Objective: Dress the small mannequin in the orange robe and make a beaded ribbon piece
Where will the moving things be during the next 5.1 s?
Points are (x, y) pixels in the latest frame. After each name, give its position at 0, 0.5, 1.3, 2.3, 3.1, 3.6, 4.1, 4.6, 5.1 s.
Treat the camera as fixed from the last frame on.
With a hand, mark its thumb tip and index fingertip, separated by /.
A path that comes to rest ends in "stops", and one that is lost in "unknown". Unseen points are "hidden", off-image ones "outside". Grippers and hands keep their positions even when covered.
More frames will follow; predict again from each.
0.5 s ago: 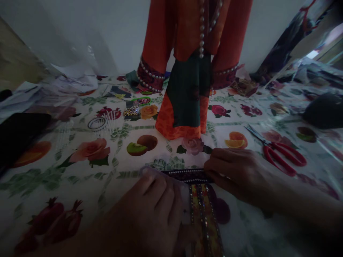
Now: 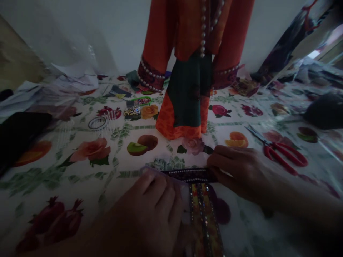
purple beaded ribbon piece with yellow strips: (199, 196) (199, 195) (199, 194) (201, 197) (201, 200) (202, 201) (192, 209) (193, 206) (196, 209)
left hand: (188, 216)/(183, 192) (200, 226)/(188, 182) (188, 222)/(184, 184) (200, 235)/(191, 190) (186, 220)/(186, 193) (195, 238)/(191, 202) (162, 177)/(158, 177) (149, 177)/(151, 186) (160, 208)/(161, 216)
right hand: (214, 168)/(211, 172) (199, 168)/(203, 155) (210, 165)/(210, 160) (203, 172)/(207, 157) (207, 191)/(200, 191) (211, 175)/(207, 177) (208, 176)/(208, 179) (207, 175)/(207, 176) (207, 176)/(205, 177)

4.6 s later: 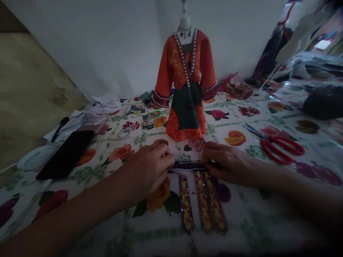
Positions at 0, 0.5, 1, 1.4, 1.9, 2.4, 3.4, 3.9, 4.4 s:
purple beaded ribbon piece with yellow strips: (199, 189) (201, 191) (201, 193) (198, 193) (200, 194) (197, 197) stops
white tape roll: (34, 158) (34, 158) (34, 158) (34, 158) (34, 158) (34, 158) hidden hidden (44, 163)
left hand: (164, 166)/(166, 172) (172, 182)/(174, 190) (188, 200)/(186, 200) (204, 239)/(202, 247) (170, 169)/(168, 171) (170, 172)/(171, 168) (76, 168)/(74, 170) unknown
right hand: (208, 164)/(208, 166) (208, 166)/(207, 166) (204, 173)/(195, 171) (203, 177)/(190, 174) (209, 166)/(205, 165) (208, 163)/(203, 160) unknown

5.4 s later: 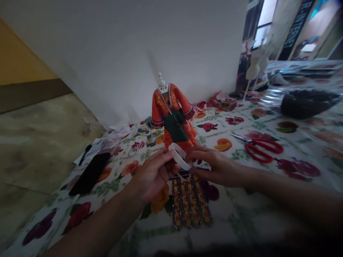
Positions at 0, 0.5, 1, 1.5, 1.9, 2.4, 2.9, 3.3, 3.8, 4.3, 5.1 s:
white tape roll: (180, 157) (181, 155) (188, 156) (188, 156) (178, 157) (185, 162) (192, 163) (184, 144) (178, 146) stops
left hand: (174, 151)/(176, 150) (174, 160)/(173, 160) (190, 172)/(189, 172) (180, 170)/(186, 168) (164, 148)/(169, 145) (185, 159)/(179, 175) (191, 166)/(200, 169) (183, 159)/(187, 149) (187, 158)/(188, 159) stops
right hand: (192, 172)/(187, 166) (189, 166)/(192, 170) (192, 157)/(190, 159) unknown

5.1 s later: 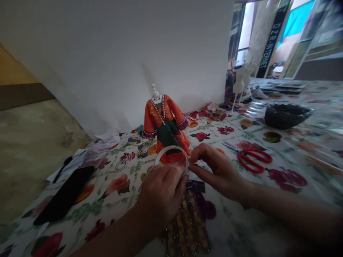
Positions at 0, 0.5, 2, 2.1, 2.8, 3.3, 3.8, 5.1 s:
white tape roll: (173, 161) (177, 165) (175, 170) (176, 169) (174, 174) (173, 173) (176, 179) (176, 185)
red-handled scissors: (249, 157) (249, 157) (249, 157) (249, 157) (245, 155) (236, 171) (222, 188) (224, 192)
left hand: (183, 176)/(183, 177) (188, 178)/(188, 181) (178, 173)/(181, 168) (178, 173)/(180, 168) (178, 171)/(180, 164) (177, 171)/(178, 164) (184, 178)/(185, 170) (186, 181)/(188, 174)
right hand: (192, 167)/(194, 166) (196, 161)/(196, 163) (198, 151)/(195, 140) (200, 146)/(197, 133) (247, 160)/(240, 148) (241, 174)/(228, 157) (218, 201)/(207, 174) (215, 203)/(205, 176)

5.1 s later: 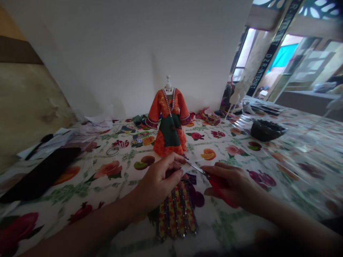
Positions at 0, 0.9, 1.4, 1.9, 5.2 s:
white tape roll: (175, 172) (175, 166) (22, 172) outside (4, 196)
red-handled scissors: (215, 183) (223, 171) (213, 187) (201, 205) hidden
small white piece of tape: hidden (200, 148) (189, 162) (178, 178) (152, 181)
left hand: (185, 169)/(186, 164) (184, 163)/(185, 158) (69, 154)/(71, 150) (9, 188)/outside (155, 178)/(148, 183)
right hand: (205, 192)/(198, 169) (215, 179)/(208, 158) unknown

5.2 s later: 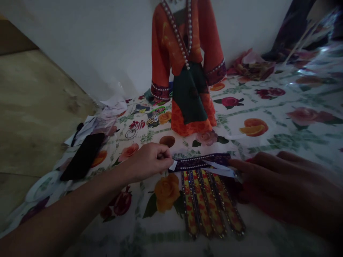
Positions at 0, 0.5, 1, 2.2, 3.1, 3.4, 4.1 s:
left hand: (175, 162)/(169, 167) (171, 166)/(168, 168) (169, 166)/(166, 169) (163, 163)/(159, 168) (170, 166)/(166, 170) (168, 163)/(166, 166) (166, 164)/(166, 165)

